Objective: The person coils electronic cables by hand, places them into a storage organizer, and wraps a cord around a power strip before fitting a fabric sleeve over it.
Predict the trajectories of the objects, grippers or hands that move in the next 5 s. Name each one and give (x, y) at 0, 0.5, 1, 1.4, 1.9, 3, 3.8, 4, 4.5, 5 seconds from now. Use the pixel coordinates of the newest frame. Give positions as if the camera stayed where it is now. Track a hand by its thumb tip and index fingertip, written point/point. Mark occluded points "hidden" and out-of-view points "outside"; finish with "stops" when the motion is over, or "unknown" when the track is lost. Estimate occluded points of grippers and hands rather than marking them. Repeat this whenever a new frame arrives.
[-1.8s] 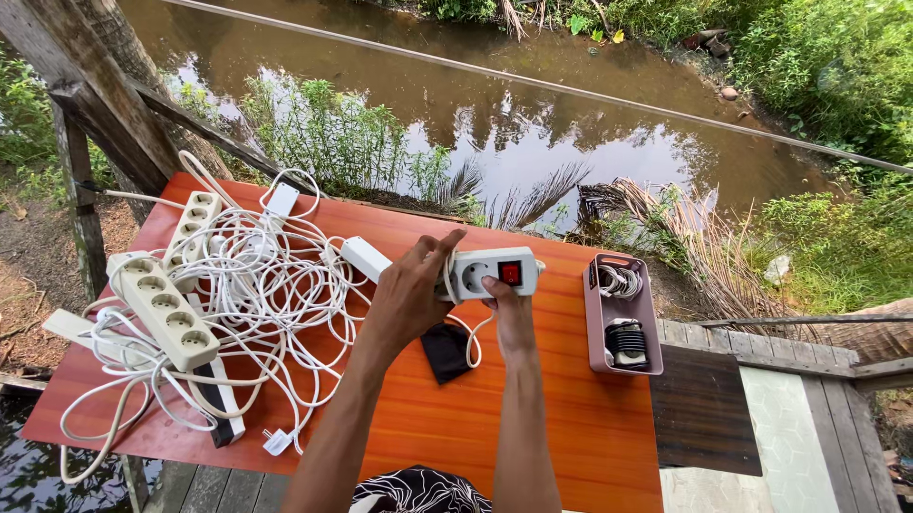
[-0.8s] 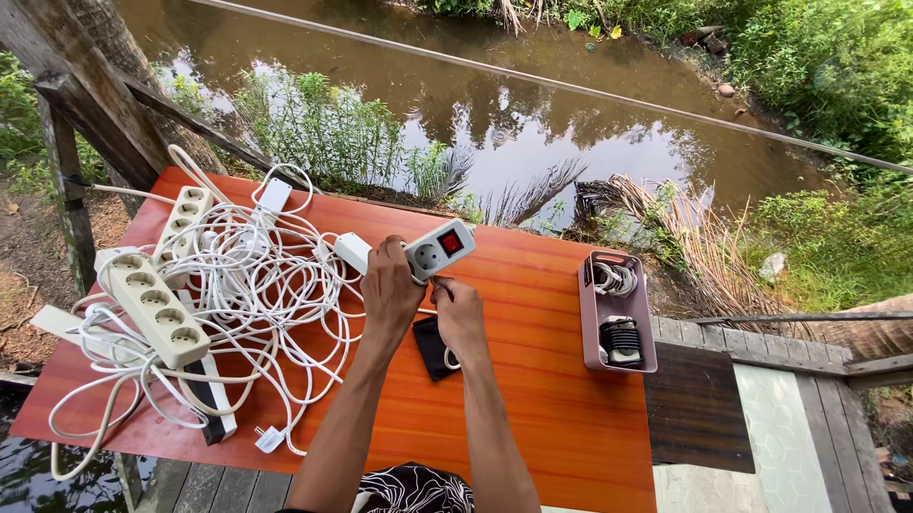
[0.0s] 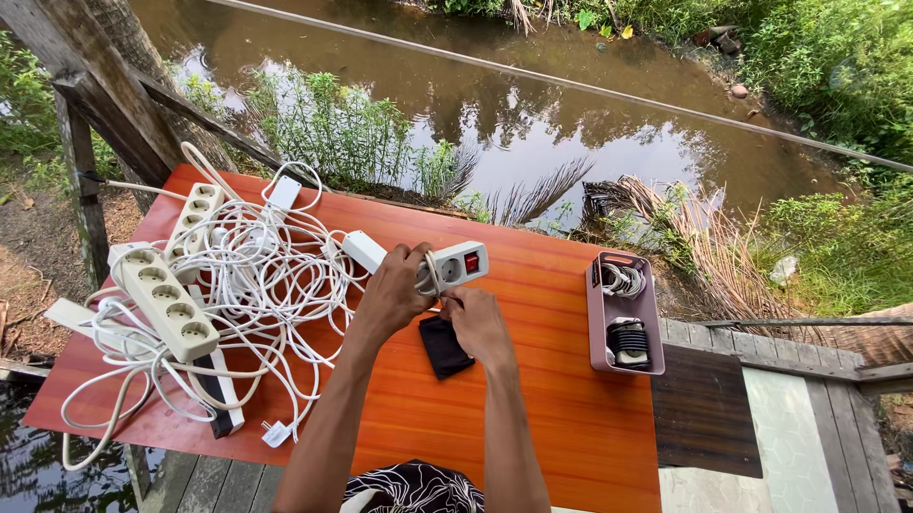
white power strip with red switch and cord: (439, 271) (411, 258) (447, 298) (443, 300) (441, 324) (415, 255) (421, 230) (439, 245) (455, 299) (464, 319)
left hand: (435, 296)/(428, 246) (390, 279)/(393, 235) (436, 320)/(444, 269) (449, 326)/(436, 278) (436, 338)/(438, 295) (403, 256)/(400, 237) (421, 231)/(401, 205) (435, 233)/(423, 221) (464, 307)/(454, 270) (459, 308)/(458, 282)
right hand: (450, 299)/(443, 304) (437, 314)/(436, 302) (452, 276)/(451, 269) (445, 280)/(445, 273) (448, 300)/(481, 299) (428, 291)/(421, 279) (436, 278)/(436, 275) (451, 260)/(444, 261) (464, 269)/(465, 264) (471, 282)/(472, 278)

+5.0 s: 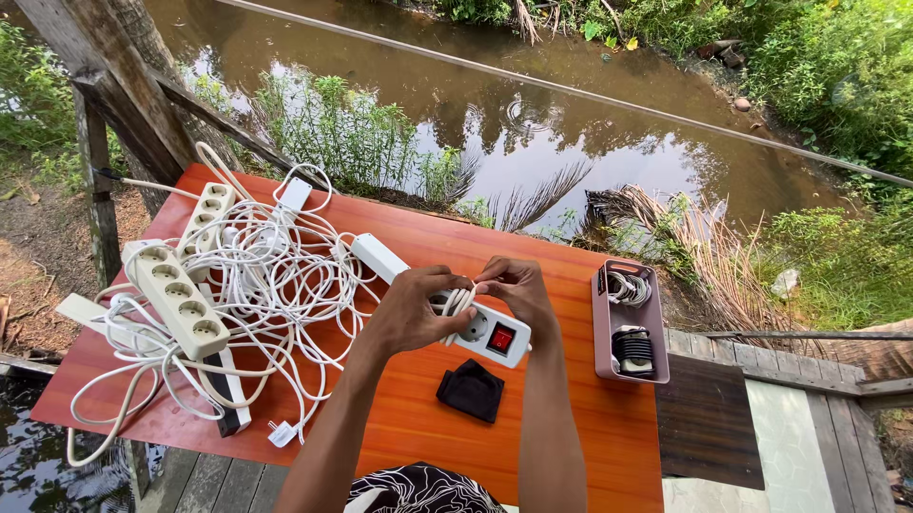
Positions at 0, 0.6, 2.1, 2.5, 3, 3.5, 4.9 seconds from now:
white power strip with red switch and cord: (472, 323) (423, 247) (461, 321) (464, 323) (444, 281) (463, 269) (477, 276)
left hand: (469, 313)/(468, 287) (412, 236)/(383, 208) (458, 299)/(454, 288) (470, 326)/(462, 299) (434, 268)/(418, 251) (457, 263)/(443, 250) (479, 320)/(457, 248)
right hand: (479, 287)/(480, 282) (452, 293)/(442, 286) (478, 276)/(481, 271) (469, 280)/(466, 283) (463, 292)/(462, 286) (458, 291)/(463, 269) (475, 294)/(474, 278)

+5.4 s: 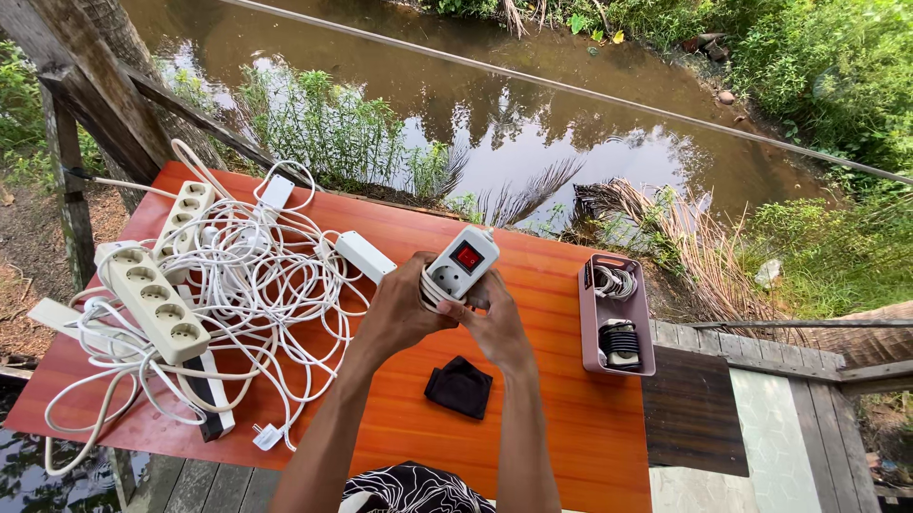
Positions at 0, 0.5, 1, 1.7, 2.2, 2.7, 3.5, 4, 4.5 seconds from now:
white power strip with red switch and cord: (451, 276) (453, 272) (495, 250) (464, 252) (475, 292) (478, 284) (456, 299) (440, 313) (432, 254)
black fabric sleeve: (458, 388) (458, 388) (458, 388) (458, 388) (458, 388) (458, 388) (458, 388) (459, 360) (493, 314)
left hand: (457, 315)/(443, 268) (471, 313)/(443, 263) (486, 292)/(477, 259) (449, 254)/(459, 257) (467, 276)/(439, 248) (465, 270)/(458, 259) (454, 282)/(444, 282) (436, 295)/(427, 298) (420, 232)/(439, 238)
right hand: (440, 305)/(456, 272) (449, 299)/(460, 276) (501, 276)/(484, 266) (537, 272)/(522, 247) (483, 281)/(495, 249) (490, 275)/(510, 249) (475, 309)/(472, 298) (442, 389)/(453, 365) (516, 310)/(506, 303)

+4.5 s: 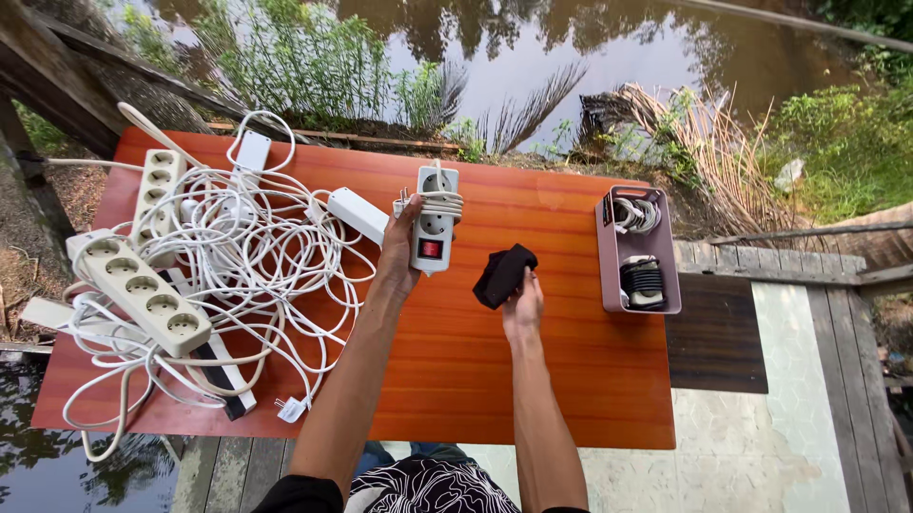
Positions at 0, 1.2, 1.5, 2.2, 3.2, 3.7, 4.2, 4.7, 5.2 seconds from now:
white power strip with red switch and cord: (434, 219) (375, 196) (397, 207) (400, 214) (395, 203) (363, 192) (432, 245) (439, 247) (452, 249)
black fabric sleeve: (504, 276) (316, 190) (371, 175) (487, 204) (370, 207) (454, 250) (453, 217) (464, 214) (510, 208)
left hand: (418, 196)/(439, 200) (358, 207)/(375, 177) (369, 196)/(384, 189) (371, 197)/(403, 191) (358, 190)/(372, 152) (326, 186)/(331, 144) (419, 225)/(445, 221) (438, 230)/(450, 220) (447, 249)/(449, 225)
right hand: (527, 267)/(516, 260) (331, 213)/(317, 161) (413, 192)/(414, 144) (508, 198)/(504, 172) (390, 216)/(375, 188) (481, 218)/(460, 206) (438, 228)/(431, 188) (443, 220)/(439, 186) (525, 198)/(514, 174)

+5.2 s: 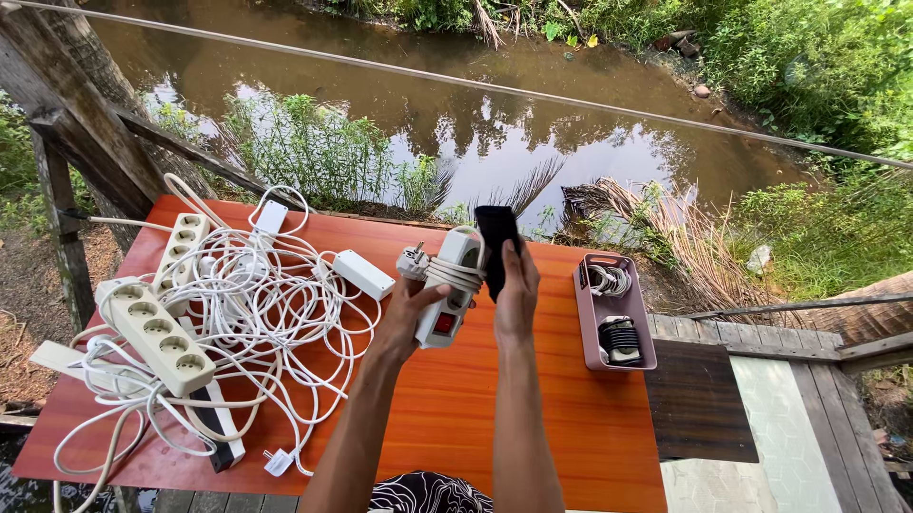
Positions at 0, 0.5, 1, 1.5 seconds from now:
white power strip with red switch and cord: (449, 289) (438, 270) (434, 275) (431, 277)
black fabric sleeve: (498, 248) (483, 246) (467, 242) (440, 236)
left hand: (445, 288)/(447, 269) (428, 262)/(425, 248) (424, 251)/(453, 266) (411, 244)/(443, 248)
right hand: (512, 244)/(502, 226) (491, 248)/(479, 223) (476, 254)/(475, 218) (438, 263)/(435, 224)

